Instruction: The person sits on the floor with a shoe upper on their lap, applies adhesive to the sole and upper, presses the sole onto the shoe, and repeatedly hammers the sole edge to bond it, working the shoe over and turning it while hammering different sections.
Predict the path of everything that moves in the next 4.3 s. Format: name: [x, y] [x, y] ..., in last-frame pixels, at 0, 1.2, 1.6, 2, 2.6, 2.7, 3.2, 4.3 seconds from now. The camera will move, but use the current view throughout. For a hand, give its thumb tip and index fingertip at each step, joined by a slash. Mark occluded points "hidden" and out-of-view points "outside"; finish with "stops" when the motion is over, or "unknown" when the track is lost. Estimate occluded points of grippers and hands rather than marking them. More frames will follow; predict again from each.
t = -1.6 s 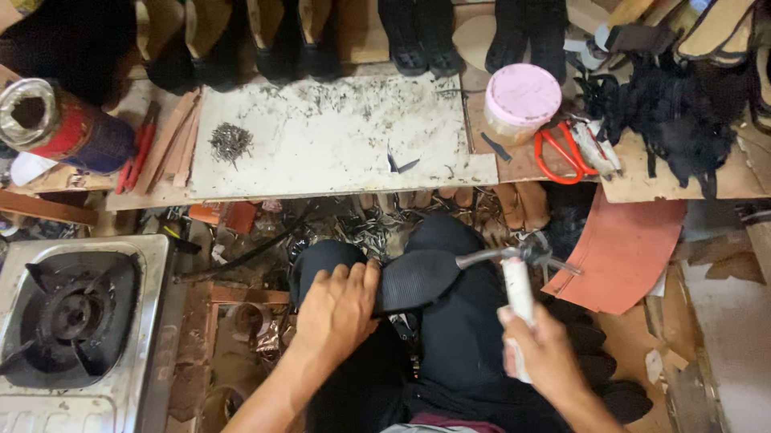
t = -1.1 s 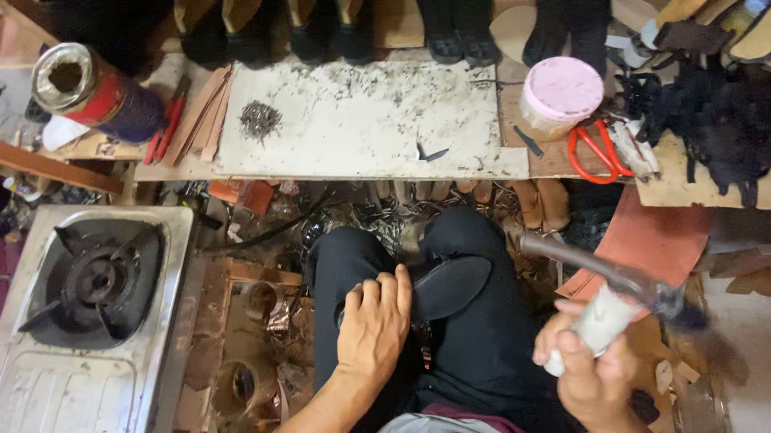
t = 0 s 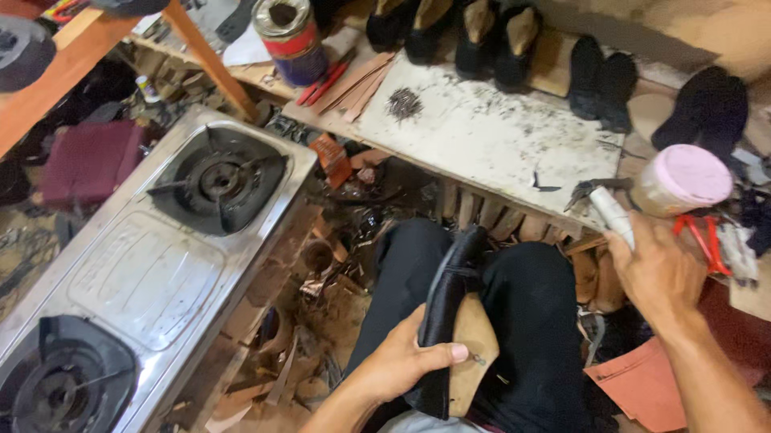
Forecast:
hammer with white wrapped handle: [612, 215] [605, 234] stops
black soled shoe on last: [455, 327] [458, 394] [458, 397] [442, 374] [455, 406] [459, 408] [417, 379] [499, 372]
left hand: [462, 352]/[454, 311] [448, 383]/[449, 346] [444, 377]/[444, 350] [436, 325]/[451, 302] [468, 363]/[491, 345] [471, 366]/[495, 348] [412, 296]/[445, 286] [454, 326]/[453, 281]
right hand: [609, 238]/[631, 219] outside/[487, 353] outside/[484, 352] [453, 432]/[478, 357] [500, 372]/[492, 379] [501, 375]/[496, 383] [488, 366]/[473, 366] [538, 403]/[493, 376]

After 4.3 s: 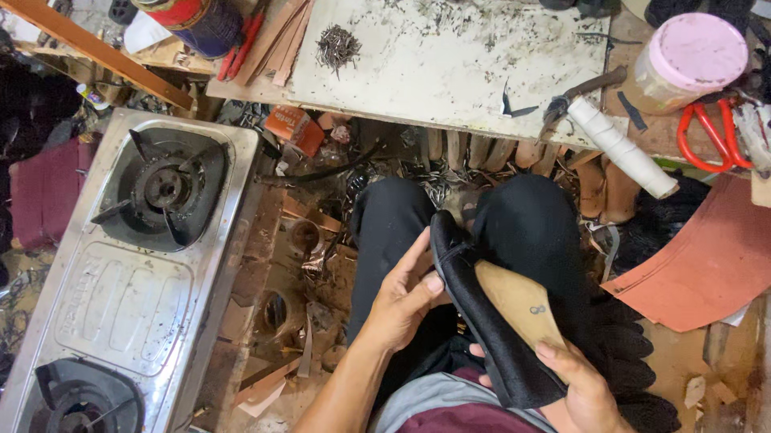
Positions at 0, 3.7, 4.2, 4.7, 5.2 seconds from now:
black lasted shoe with pink shank: hidden outside [489, 257] [494, 333] [494, 334]
left hand: [438, 280]/[434, 229] outside [449, 290]/[428, 233] [505, 335]/[488, 268] [505, 337]/[495, 276]

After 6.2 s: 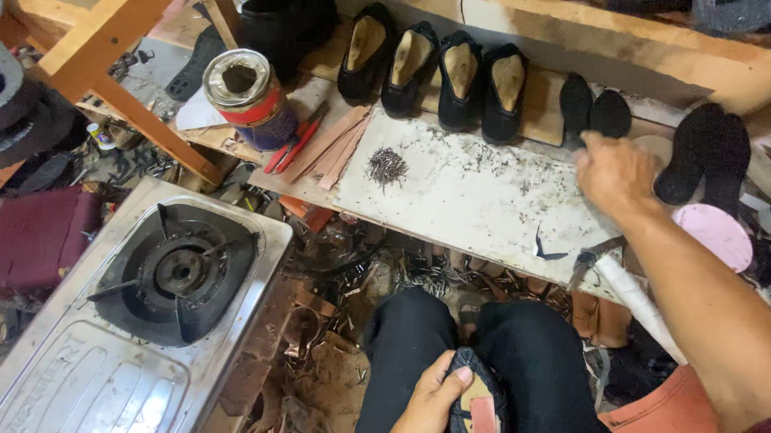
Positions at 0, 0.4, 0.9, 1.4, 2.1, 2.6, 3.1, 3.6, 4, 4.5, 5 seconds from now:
black lasted shoe with pink shank: [478, 403] [472, 415] outside outside outside outside outside outside outside outside outside
black rubber sole: [576, 111] [604, 259] [563, 417] [572, 429] outside outside outside outside outside outside outside
left hand: [466, 371]/[476, 367] [458, 372]/[470, 368] [458, 392]/[479, 388] [433, 409]/[459, 372] outside/[498, 402] outside/[510, 431] outside outside outside outside outside
right hand: [575, 150]/[587, 129] [716, 319]/[711, 303] outside/[623, 406] outside/[589, 417] outside outside outside outside outside outside outside

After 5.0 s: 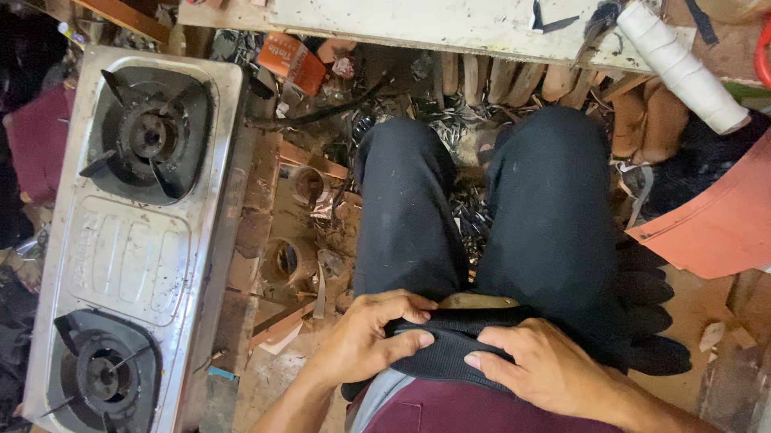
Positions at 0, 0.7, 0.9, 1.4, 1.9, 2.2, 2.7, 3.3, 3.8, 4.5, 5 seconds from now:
black lasted shoe with pink shank: [467, 321] [485, 243] [487, 241] [497, 252] [498, 246] [497, 256] [493, 293] [485, 317] [479, 320] [471, 302] [447, 300]
black rubber sole: [458, 355] [503, 268] [489, 272] [494, 275] [496, 262] [496, 269] [492, 302] [483, 327] [479, 333] [468, 341] [446, 337]
left hand: [426, 341]/[421, 322] [466, 298]/[459, 264] [468, 261]/[460, 229] [492, 240]/[476, 216] [496, 223]/[478, 189] [490, 236]/[497, 182] [500, 270]/[492, 226] [490, 313]/[492, 270] [489, 318]/[493, 284] [472, 323]/[462, 295] [436, 327]/[433, 285]
right hand: [473, 358]/[483, 352] [534, 241]/[534, 208] [519, 251]/[519, 221] [513, 260]/[525, 231] [516, 250]/[525, 226] [518, 252]/[524, 227] [515, 278]/[529, 251] [499, 303]/[517, 281] [491, 309]/[509, 291] [486, 323]/[504, 299] [457, 331]/[459, 313]

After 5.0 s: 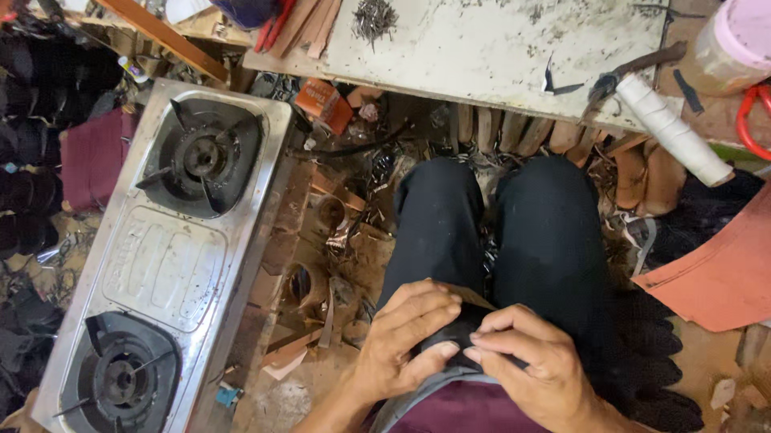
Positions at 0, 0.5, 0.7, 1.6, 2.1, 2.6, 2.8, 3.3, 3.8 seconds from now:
black lasted shoe with pink shank: [464, 325] [459, 350] [455, 349] [467, 354] [466, 354] [494, 362] [508, 363] [507, 363] [516, 371]
black rubber sole: [461, 360] [452, 384] [451, 383] [466, 383] [466, 382] [493, 385] [510, 380] [511, 386] [517, 393]
left hand: [453, 350]/[452, 309] [427, 378]/[425, 340] [432, 377]/[427, 346] [433, 373]/[430, 348] [435, 377]/[431, 352] [469, 399]/[481, 333] [507, 393]/[512, 323] [505, 386]/[507, 324] [504, 402]/[514, 340]
right hand: [472, 357]/[474, 339] [477, 381]/[471, 366] [469, 378]/[470, 368] [504, 383]/[519, 366] [494, 368]/[519, 364] [518, 383]/[527, 348] [521, 385]/[532, 366] [512, 374]/[526, 367] [531, 397]/[540, 363]

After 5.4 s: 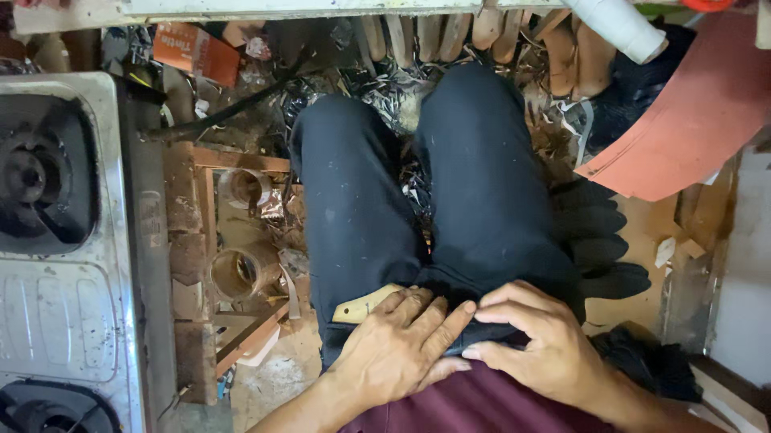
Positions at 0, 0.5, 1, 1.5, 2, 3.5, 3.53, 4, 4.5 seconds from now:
black lasted shoe with pink shank: [458, 319] [389, 279] [463, 332] [442, 307] [449, 315] [461, 313] [461, 312] [443, 308] [398, 316]
black rubber sole: [477, 340] [383, 301] [414, 322] [442, 340] [447, 350] [466, 345] [466, 344] [442, 329] [398, 316]
left hand: [464, 370]/[469, 303] [341, 282]/[324, 235] unknown
right hand: [475, 351]/[480, 317] [461, 384]/[476, 272] [495, 379]/[475, 316] [484, 346]/[475, 307] [472, 344]/[485, 331] [524, 350]/[500, 287] [523, 348]/[500, 285] [498, 317]/[493, 265] [559, 126]/[581, 82]

